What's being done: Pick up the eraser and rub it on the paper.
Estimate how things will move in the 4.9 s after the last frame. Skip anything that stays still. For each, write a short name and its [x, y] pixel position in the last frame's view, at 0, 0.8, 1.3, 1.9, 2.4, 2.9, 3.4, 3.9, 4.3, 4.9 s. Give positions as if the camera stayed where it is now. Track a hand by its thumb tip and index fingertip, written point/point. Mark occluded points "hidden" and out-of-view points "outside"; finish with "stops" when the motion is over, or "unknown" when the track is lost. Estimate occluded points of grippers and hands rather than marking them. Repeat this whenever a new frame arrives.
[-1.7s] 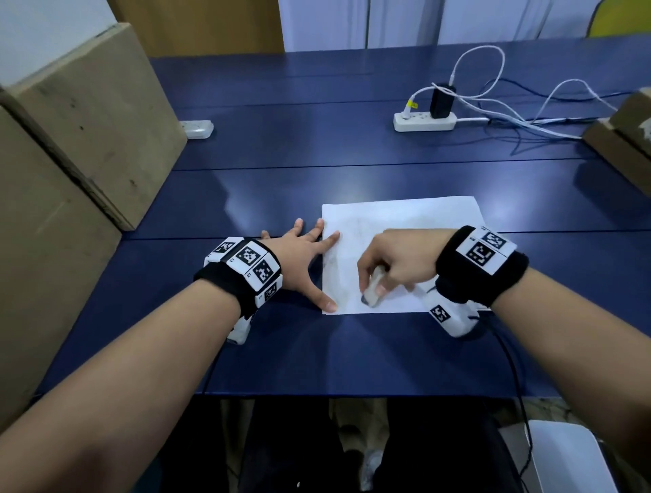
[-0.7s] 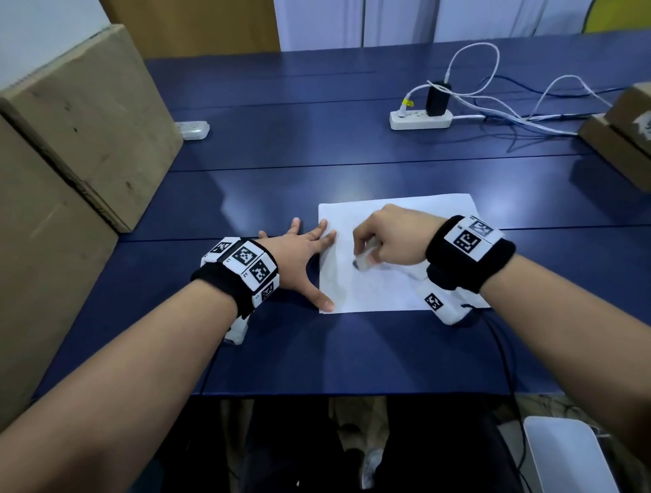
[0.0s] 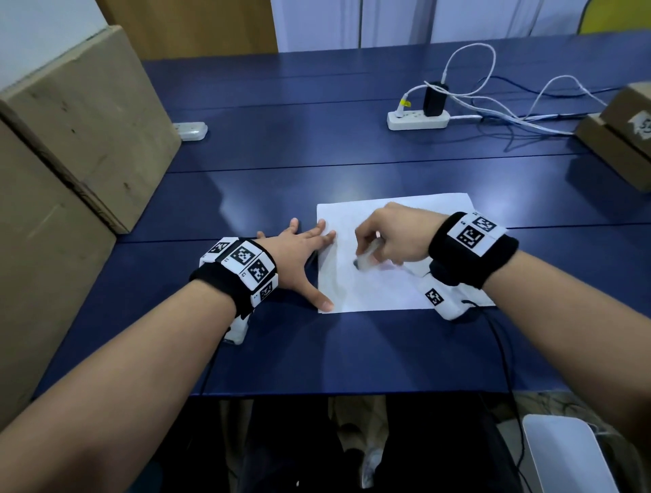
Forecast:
white eraser: [367, 256] [370, 267] [368, 253] [370, 244] [364, 269] [368, 248] [378, 274] [370, 248] [374, 263] [373, 250]
left hand: [329, 313]/[334, 233] [339, 302]/[339, 239] [335, 300]/[335, 237] [336, 300]/[333, 237] [336, 301]/[336, 239] [340, 298]/[346, 235] [353, 293]/[342, 240] stops
right hand: [364, 264]/[368, 259] [366, 269]/[366, 266] [367, 254]/[366, 253] [364, 247]/[367, 240] [363, 269]/[365, 265] [362, 251]/[368, 248] [378, 273]/[374, 272] [369, 248]/[369, 246] [376, 263]/[373, 260] [370, 251]/[371, 248]

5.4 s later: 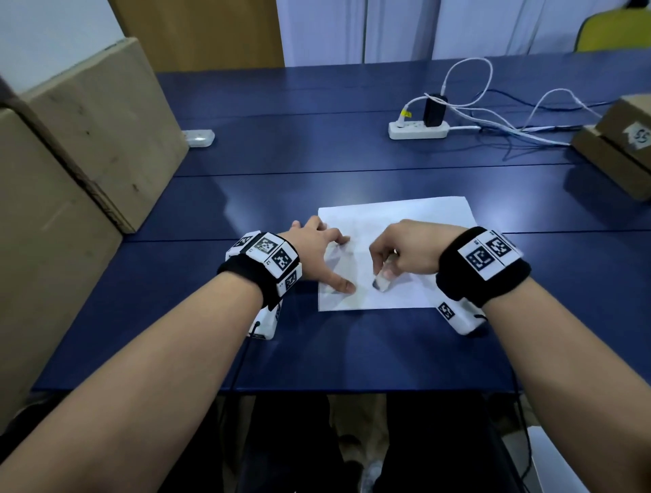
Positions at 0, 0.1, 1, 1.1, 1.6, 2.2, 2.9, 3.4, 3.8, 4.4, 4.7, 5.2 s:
white eraser: [384, 276] [376, 262] [388, 275] [381, 262] [388, 260] [383, 252] [383, 255] [390, 279] [385, 260] [380, 275] [372, 283] [382, 248]
right hand: [383, 280]/[382, 274] [370, 265]/[377, 259] [389, 276]/[385, 275] [378, 266]/[384, 260] [397, 254]/[388, 258] [383, 251]/[385, 251] [384, 251]/[383, 253] [390, 275]/[387, 277] [384, 261]/[388, 258] [382, 270]/[376, 274] [375, 272]/[365, 277] [380, 252]/[383, 247]

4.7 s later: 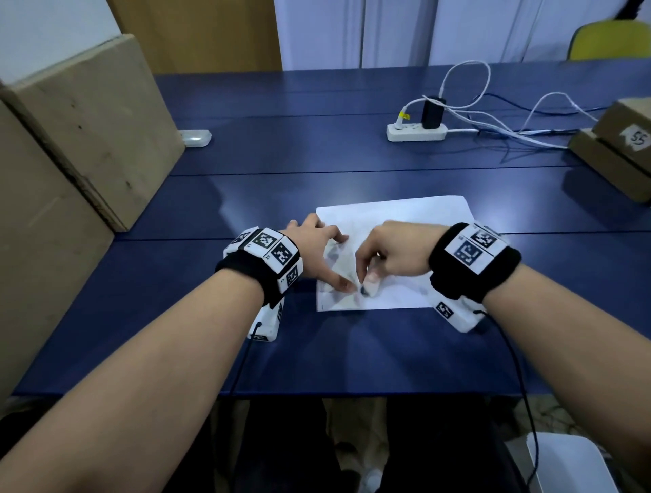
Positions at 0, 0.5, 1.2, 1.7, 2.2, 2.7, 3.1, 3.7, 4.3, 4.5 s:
white eraser: [371, 283] [381, 247] [387, 255] [381, 268] [388, 259] [393, 275] [401, 274] [408, 272] [412, 217] [409, 221]
left hand: [354, 292]/[341, 241] [353, 291]/[342, 240] [353, 290]/[343, 239] [353, 291]/[341, 239] [352, 289]/[342, 237] [353, 291]/[342, 237] [357, 291]/[343, 237] [367, 280]/[344, 241] [410, 274]/[380, 206] [410, 278]/[382, 206]
right hand: [375, 271]/[365, 276] [379, 251]/[382, 246] [386, 255]/[384, 253] [385, 258]/[375, 262] [391, 254]/[385, 257] [398, 268]/[390, 273] [406, 281]/[395, 269] [416, 277]/[406, 268] [417, 226]/[406, 213] [408, 223]/[404, 212]

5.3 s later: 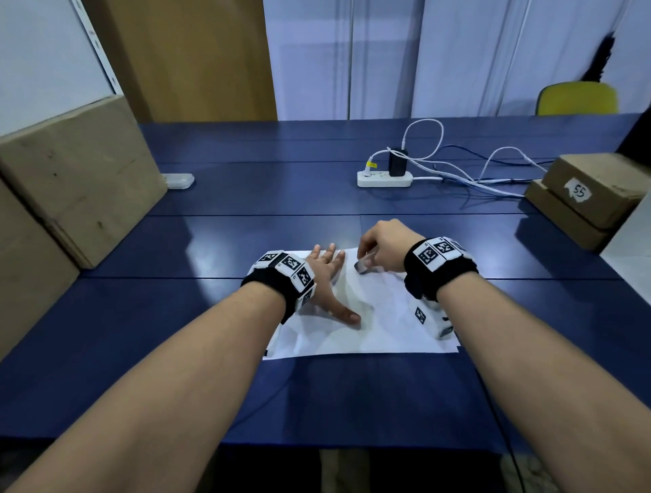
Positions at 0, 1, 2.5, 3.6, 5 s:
white eraser: [364, 264] [366, 276] [374, 267] [373, 280] [374, 279]
left hand: [356, 323]/[340, 251] [363, 308]/[340, 257] stops
right hand: [361, 267]/[360, 261] [367, 271]/[363, 270] [376, 262]/[374, 261] [377, 274]/[374, 273] [377, 275]/[373, 273]

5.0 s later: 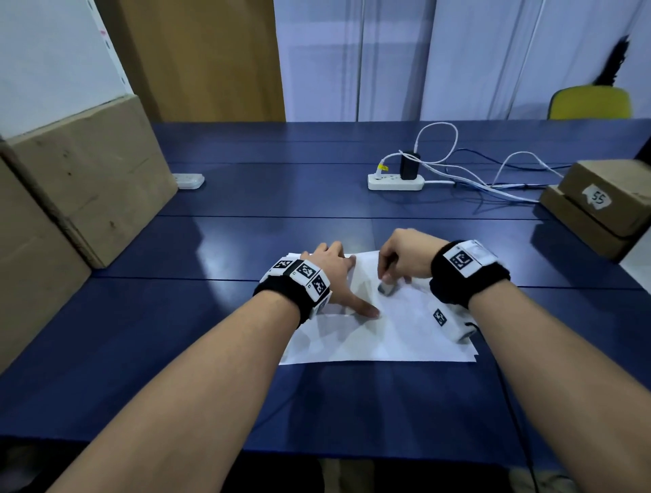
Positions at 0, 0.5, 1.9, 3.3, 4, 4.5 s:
white eraser: [388, 285] [386, 270] [383, 272] [394, 283] [395, 280] [393, 265]
right hand: [390, 280]/[387, 278] [389, 265]/[387, 266] [383, 276]/[384, 271] [390, 290]/[392, 279] [396, 283]/[391, 276] [391, 272]/[392, 263]

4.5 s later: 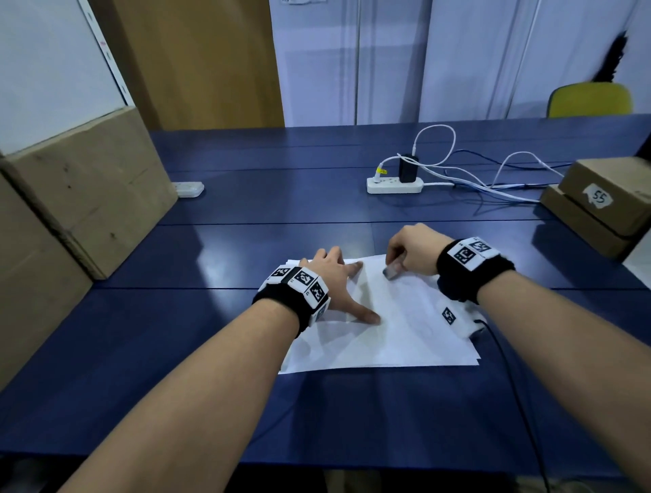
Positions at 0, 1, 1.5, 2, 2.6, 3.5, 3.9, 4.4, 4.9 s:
white eraser: [393, 269] [395, 283] [393, 278] [395, 278] [396, 290] [398, 275] [402, 284] [397, 275] [398, 261]
right hand: [391, 277]/[391, 268] [392, 288]/[392, 279] [392, 285]/[391, 277] [392, 284]/[394, 276] [395, 292]/[394, 285] [394, 281]/[397, 273] [399, 292]/[399, 282] [394, 282]/[394, 273] [394, 266]/[396, 261]

